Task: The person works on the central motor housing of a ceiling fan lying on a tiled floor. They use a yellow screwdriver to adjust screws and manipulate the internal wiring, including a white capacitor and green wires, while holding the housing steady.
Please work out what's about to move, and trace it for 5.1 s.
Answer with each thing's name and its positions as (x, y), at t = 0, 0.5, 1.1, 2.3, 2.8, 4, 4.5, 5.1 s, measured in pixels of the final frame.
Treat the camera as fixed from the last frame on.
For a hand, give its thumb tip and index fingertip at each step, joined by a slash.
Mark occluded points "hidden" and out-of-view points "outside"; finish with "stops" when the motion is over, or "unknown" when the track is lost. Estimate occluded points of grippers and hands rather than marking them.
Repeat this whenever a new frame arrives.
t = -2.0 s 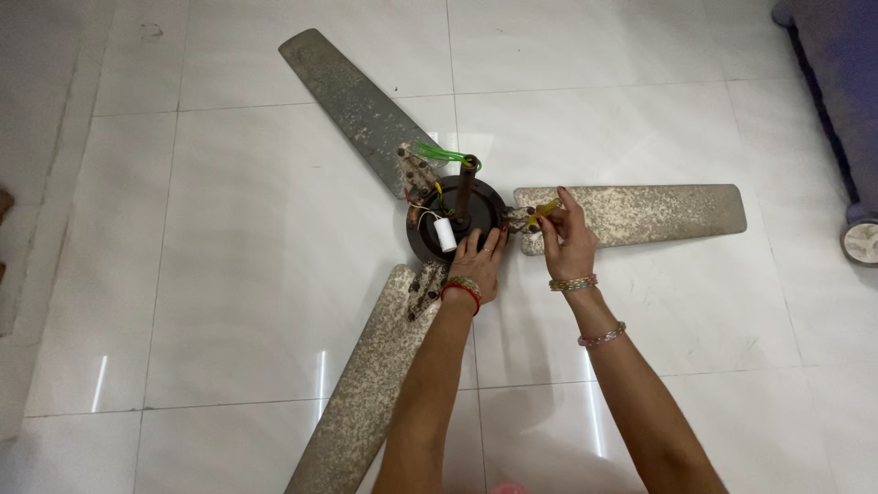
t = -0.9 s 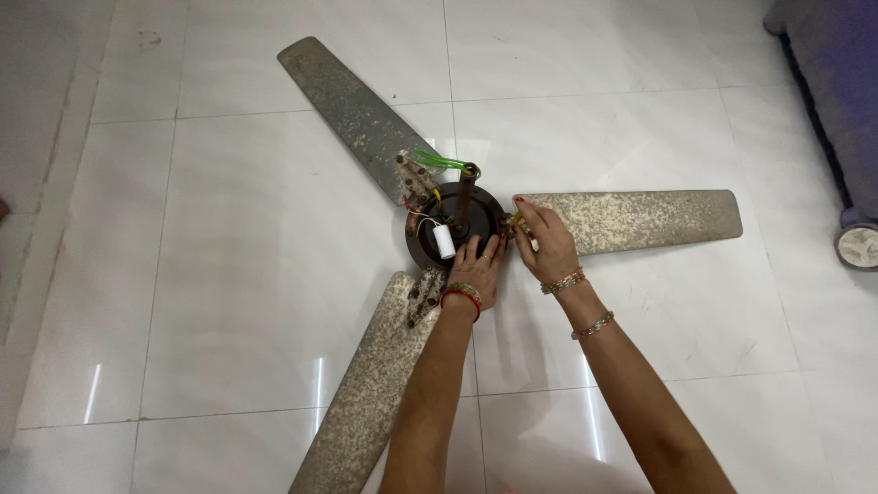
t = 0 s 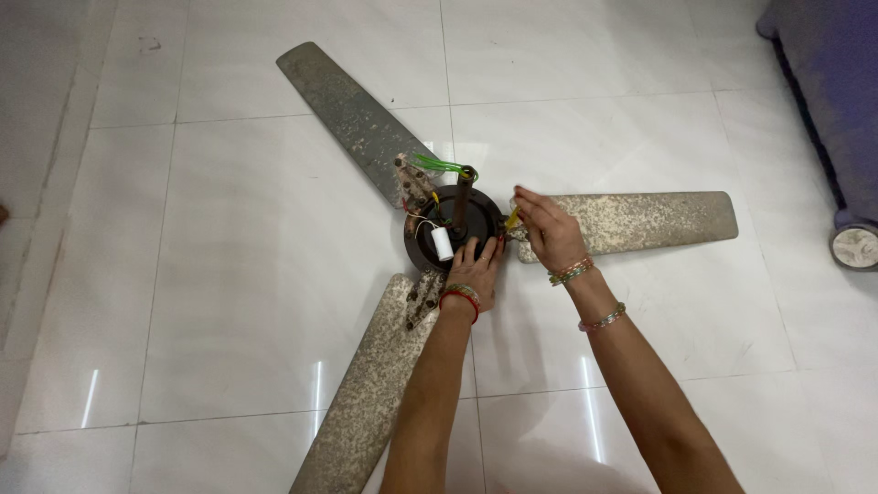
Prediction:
left hand: (487, 293)/(498, 244) (488, 290)/(499, 243) (486, 288)/(499, 241) (484, 273)/(499, 231) stops
right hand: (520, 214)/(513, 200) (515, 212)/(520, 209) (516, 215)/(513, 194) (532, 204)/(527, 179) (519, 208)/(510, 188) (513, 199)/(512, 178) (507, 201)/(506, 184) (505, 201)/(503, 181)

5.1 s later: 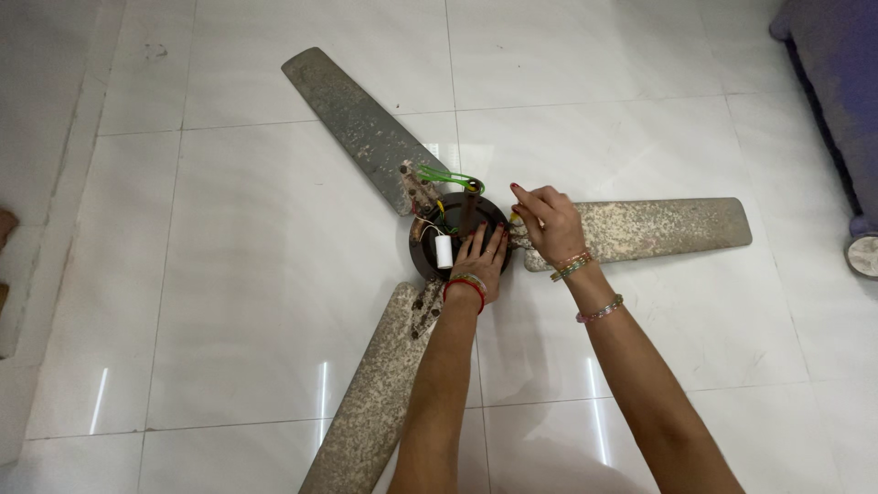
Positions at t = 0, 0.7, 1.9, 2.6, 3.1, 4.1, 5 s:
right hand: (511, 205)/(509, 184) (514, 211)/(515, 190) (540, 218)/(527, 199) (527, 227)/(519, 209) (516, 228)/(519, 207) (515, 229)/(515, 211) (535, 225)/(532, 200)

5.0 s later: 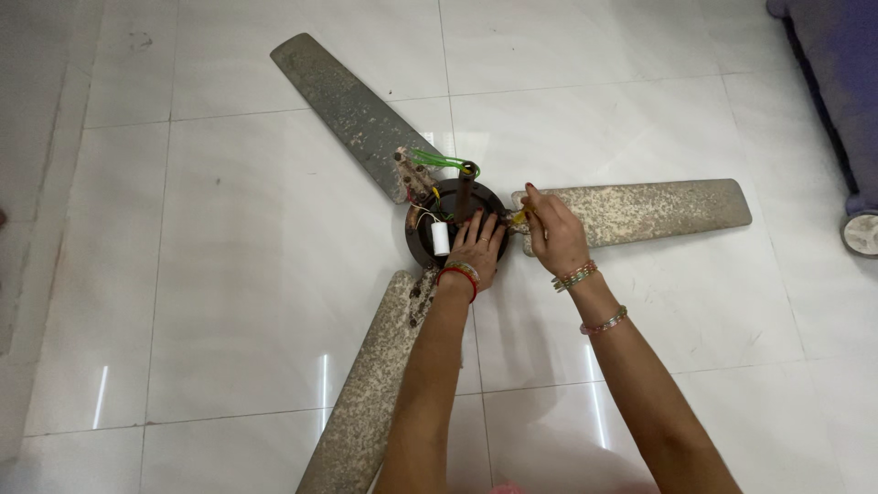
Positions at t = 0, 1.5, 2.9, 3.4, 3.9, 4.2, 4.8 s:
yellow screwdriver: (517, 217) (514, 322) stops
brown striped cloth: hidden (496, 233) (503, 207) (511, 233) (499, 240) (503, 209) (441, 193)
left hand: (488, 261)/(501, 222) (463, 272)/(463, 252) (467, 277)/(444, 213) (462, 277)/(442, 213) (446, 256)/(437, 214) (425, 237)/(429, 213) (461, 241)/(466, 218)
right hand: (530, 212)/(527, 187) (490, 276)/(491, 244) (501, 215)/(506, 192) (523, 245)/(516, 231) (516, 246)/(502, 231) (475, 234)/(478, 205) (427, 232)/(429, 206)

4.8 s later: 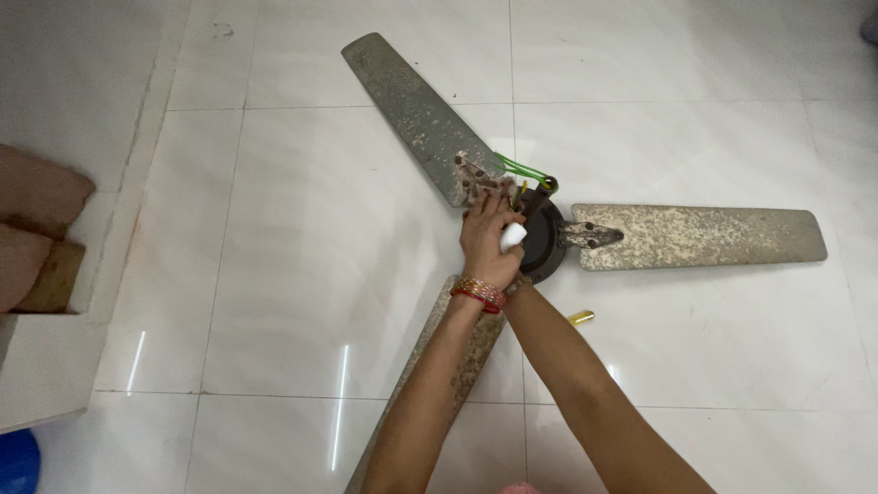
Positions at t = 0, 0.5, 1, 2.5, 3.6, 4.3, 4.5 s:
brown striped cloth: (495, 193) (491, 200) (507, 260) (492, 283) (504, 322) (588, 208) (583, 210)
white cylindrical capacitor: (512, 236) (486, 225) (487, 235) (465, 242) (478, 248) (509, 258) (507, 257)
left hand: (514, 243)/(521, 222) (490, 235)/(493, 210) (490, 244)/(491, 221) (472, 250)/(469, 228) (485, 255)/(480, 234) (514, 255)/(496, 238) (514, 255)/(493, 239)
right hand: (478, 232)/(482, 206) (483, 229)/(477, 204) (504, 297)/(487, 283) (513, 296)/(496, 290) (516, 344)/(506, 338) (573, 228)/(561, 212) (576, 242)/(564, 213)

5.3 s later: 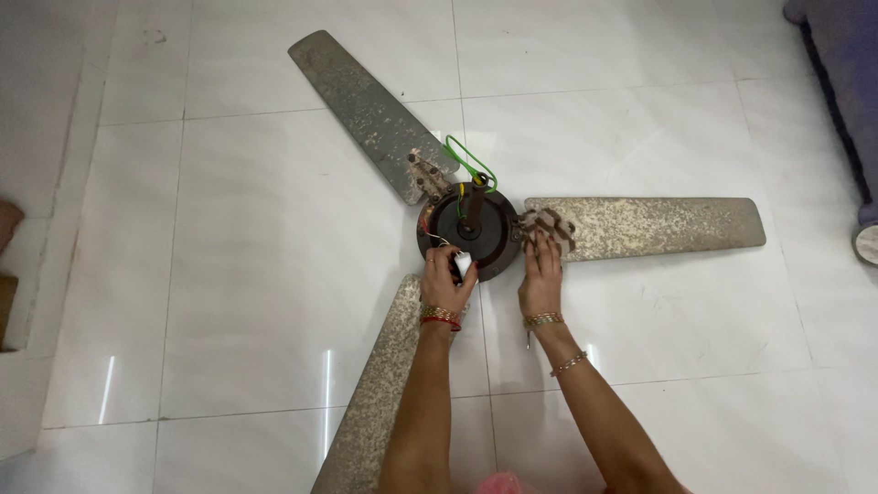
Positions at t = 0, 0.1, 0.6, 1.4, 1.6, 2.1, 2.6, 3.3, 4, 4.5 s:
brown striped cloth: (547, 229) (556, 235) (501, 209) (497, 241) (516, 215) (461, 196) (438, 210) (511, 264) (503, 221) (493, 268)
white cylindrical capacitor: (464, 265) (463, 265) (463, 264) (458, 269) (455, 275) (444, 254) (445, 256) (473, 279) (472, 287) (464, 284)
left hand: (472, 264)/(454, 248) (472, 264)/(454, 248) (472, 265)/(454, 250) (469, 268)/(453, 252) (461, 267)/(445, 244) (448, 246)/(434, 220) (453, 246)/(439, 225) (472, 270)/(454, 251) (470, 268)/(457, 261) (466, 273)/(459, 264)
right hand: (539, 270)/(531, 241) (551, 273)/(547, 245) (501, 231)/(489, 207) (494, 268)/(482, 242) (497, 245)/(494, 214) (436, 234)/(448, 207) (432, 259)/(439, 230) (519, 289)/(503, 276) (499, 249)/(488, 219) (502, 288)/(489, 268)

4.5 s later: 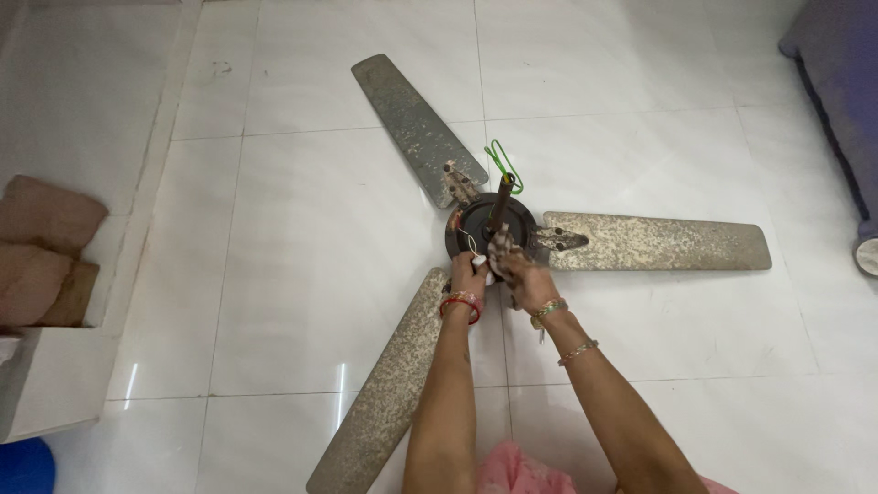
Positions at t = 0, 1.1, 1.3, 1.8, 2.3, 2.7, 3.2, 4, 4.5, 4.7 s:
brown striped cloth: (508, 257) (500, 300) (511, 303) (533, 297) (502, 252) (500, 277) (526, 269) (517, 225) (508, 235) (490, 244)
white cylindrical capacitor: (480, 263) hidden hidden (506, 310) stops
looped green wire: (503, 165) (503, 165) (503, 165) (503, 165) (503, 165) (503, 165) (511, 211) (504, 204) (508, 216) (513, 216)
left hand: (483, 264)/(477, 257) (476, 277)/(474, 267) (464, 251)/(466, 236) (490, 258)/(495, 253) (474, 265)/(478, 259) (471, 262)/(469, 253) (480, 216)/(489, 213) (490, 218)/(493, 214) (489, 220)/(476, 222) (491, 222)/(469, 219)
right hand: (515, 275)/(504, 257) (510, 291)/(501, 279) (515, 298)/(509, 281) (534, 279)/(527, 262) (502, 236)/(504, 232) (500, 250)/(512, 254) (539, 252)/(534, 268) (524, 228)/(529, 221) (525, 217)/(505, 217) (496, 211)/(490, 214)

